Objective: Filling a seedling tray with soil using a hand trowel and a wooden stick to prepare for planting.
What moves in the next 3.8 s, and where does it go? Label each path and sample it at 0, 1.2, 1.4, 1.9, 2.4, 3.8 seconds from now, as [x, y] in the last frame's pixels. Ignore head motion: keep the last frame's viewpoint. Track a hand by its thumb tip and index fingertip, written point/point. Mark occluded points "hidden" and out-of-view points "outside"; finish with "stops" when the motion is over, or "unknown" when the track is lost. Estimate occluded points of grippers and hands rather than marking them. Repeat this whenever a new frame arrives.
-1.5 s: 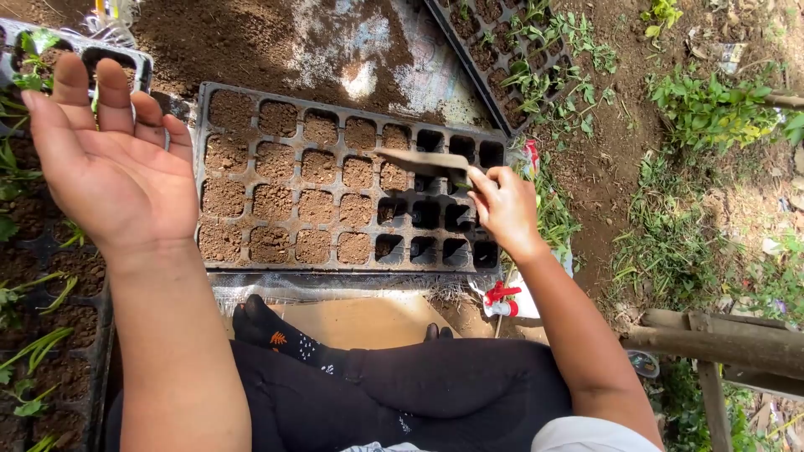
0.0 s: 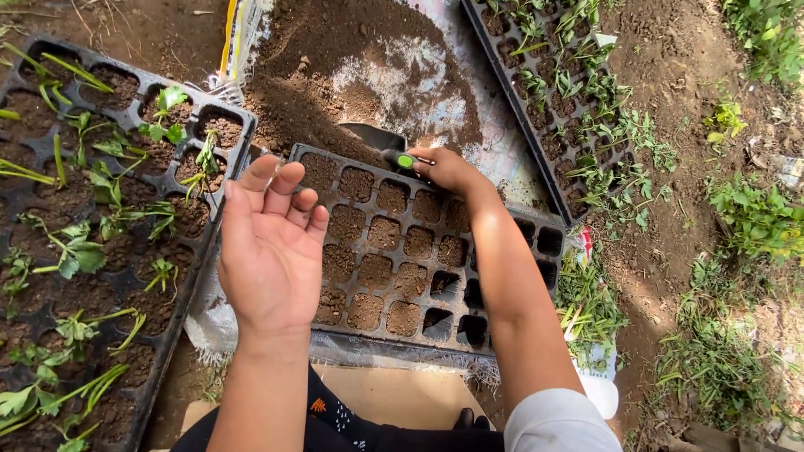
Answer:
metal hand trowel with green and black handle: [383, 148] [524, 274] [521, 297] [534, 301] [514, 280] [492, 306]
left hand: [229, 190]/[268, 161] [240, 212]/[273, 170] [253, 212]/[276, 168] [246, 215]/[274, 174] [259, 226]/[290, 200] [254, 182]/[263, 168]
right hand: [413, 166]/[403, 155] [573, 302]/[563, 277] [561, 316]/[553, 295] [575, 315]/[569, 292] [550, 322]/[543, 289] [527, 341]/[517, 318]

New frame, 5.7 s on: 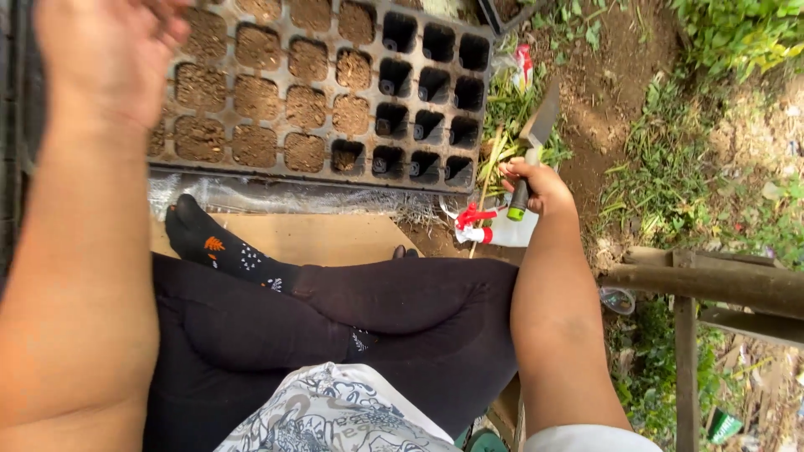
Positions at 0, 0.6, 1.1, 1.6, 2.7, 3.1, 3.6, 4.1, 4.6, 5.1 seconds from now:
metal hand trowel with green and black handle: [534, 144] [508, 129] [513, 146] [516, 142] [415, 65] outside outside outside outside outside
left hand: outside [536, 316]/[604, 300] unknown
right hand: [512, 164]/[512, 163] [498, 174]/[497, 179] [499, 178]/[500, 167] [505, 178]/[506, 165] [415, 113]/[435, 109] outside outside outside outside outside

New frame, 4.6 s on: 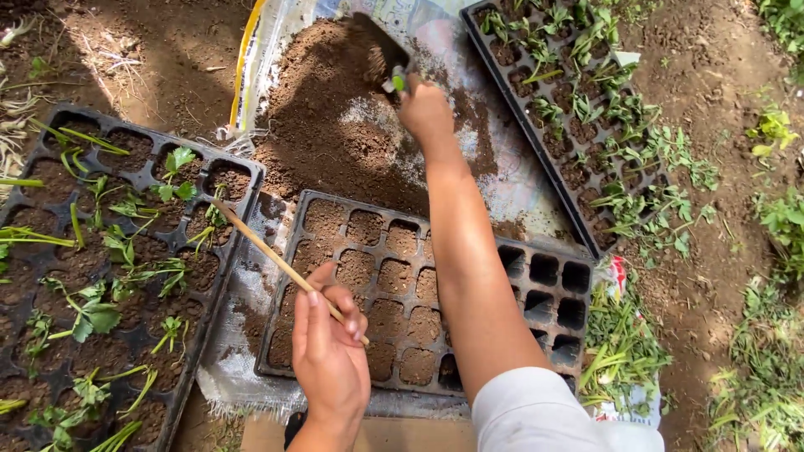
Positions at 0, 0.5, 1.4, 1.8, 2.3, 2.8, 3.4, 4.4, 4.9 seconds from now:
metal hand trowel with green and black handle: [389, 60] [388, 145] [371, 177] [449, 225] [536, 338] [558, 312] [561, 302] [546, 270] [535, 289]
thin wooden stick: [290, 271] [273, 285] [275, 284] [255, 269] [283, 311] [275, 306] [262, 309] stops
left hand: [318, 296]/[332, 266] [301, 311]/[315, 278] [298, 306]/[315, 274] [286, 301]/[298, 265] [274, 315]/[285, 275] [273, 312]/[282, 271] [259, 316]/[269, 274] [262, 314]/[274, 272] [263, 313]/[276, 273]
right hand: [405, 98]/[405, 81] [415, 174]/[416, 163] [401, 184]/[404, 181] [486, 255]/[487, 242] [572, 371]/[570, 358] [588, 340]/[595, 324] [598, 313]/[626, 326] [570, 300]/[574, 276] [564, 324]/[559, 303]

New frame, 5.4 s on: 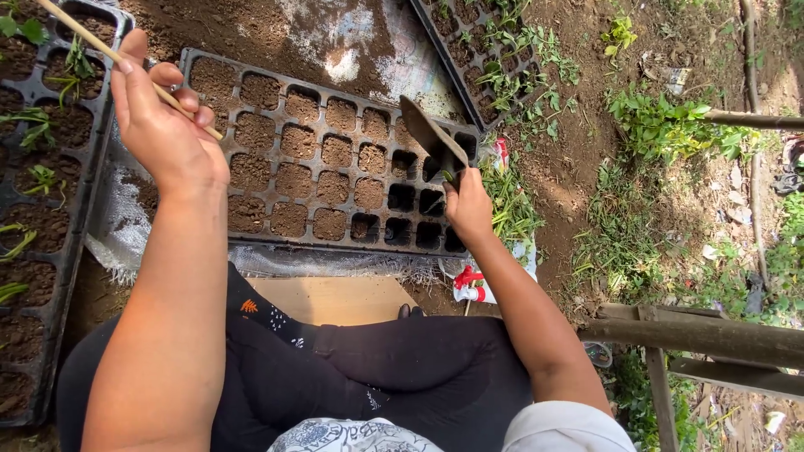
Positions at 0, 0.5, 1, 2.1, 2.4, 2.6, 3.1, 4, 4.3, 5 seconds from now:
metal hand trowel with green and black handle: [440, 148] [408, 149] [364, 160] [377, 147] [323, 48] outside outside [269, 41] [265, 34] [431, 148]
thin wooden stick: [126, 65] [121, 63] [112, 67] [93, 63] [60, 30] [96, 32] [128, 32] [136, 32] [140, 31] [151, 63]
left hand: [122, 66]/[134, 31] [116, 66]/[128, 29] [102, 68]/[108, 31] [86, 65]/[93, 26] [98, 56]/[115, 31] [127, 56]/[149, 35] [163, 59]/[185, 40] [169, 56]/[195, 41] [171, 55]/[196, 40] [153, 67]/[164, 34]
right hand: [445, 186]/[451, 175] [422, 191]/[435, 171] [377, 209]/[391, 184] [380, 188]/[395, 178] [343, 93]/[357, 68] [298, 23]/outside [285, 3]/outside [293, 49]/[292, 53] [298, 36]/[298, 38] [468, 167]/[466, 151]

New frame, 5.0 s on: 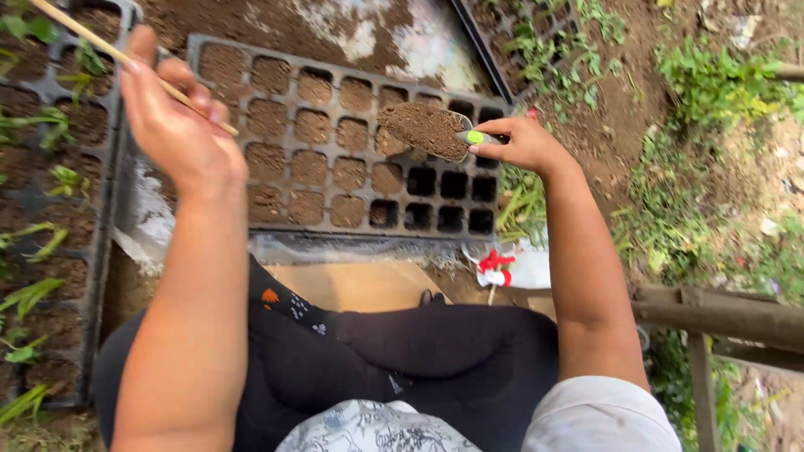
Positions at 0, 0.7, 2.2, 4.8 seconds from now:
metal hand trowel with green and black handle: [440, 133] [487, 163] [440, 188] outside
thin wooden stick: [129, 63] [157, 91] [159, 98] outside
left hand: [131, 67]/[141, 30] [131, 86]/[141, 46] [138, 91]/[158, 85] [112, 22]/[137, 4]
right hand: [480, 153]/[478, 135] [516, 177]/[527, 153] [475, 213]/[472, 188] outside

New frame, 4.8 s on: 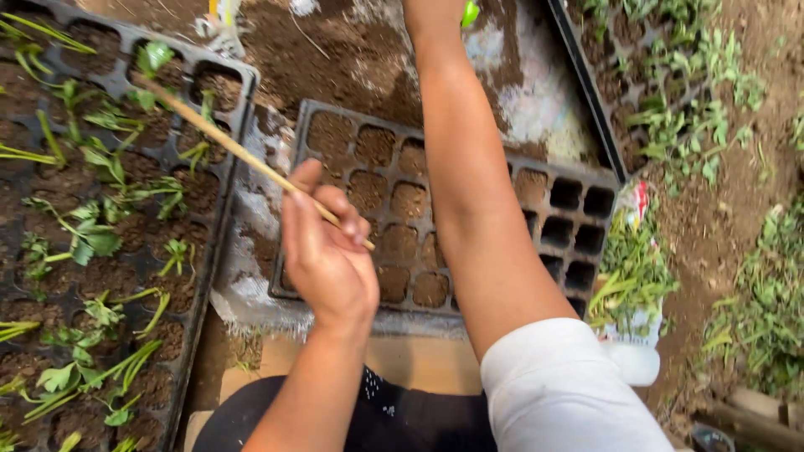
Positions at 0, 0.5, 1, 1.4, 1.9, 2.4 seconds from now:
metal hand trowel with green and black handle: [467, 13] outside [358, 45] [368, 102] [359, 89] [441, 117]
thin wooden stick: [254, 162] [278, 179] [277, 185] [279, 188] [282, 180] [285, 181]
left hand: [292, 192]/[312, 165] [310, 208]/[331, 177] [312, 217]/[330, 186] [308, 213]/[330, 186] [308, 207]/[330, 181] [314, 209]/[332, 176]
right hand: [392, 7]/outside outside [407, 74]/[391, 46] [407, 122]/[393, 112] [401, 97]/[407, 103] [493, 126]/[495, 139]

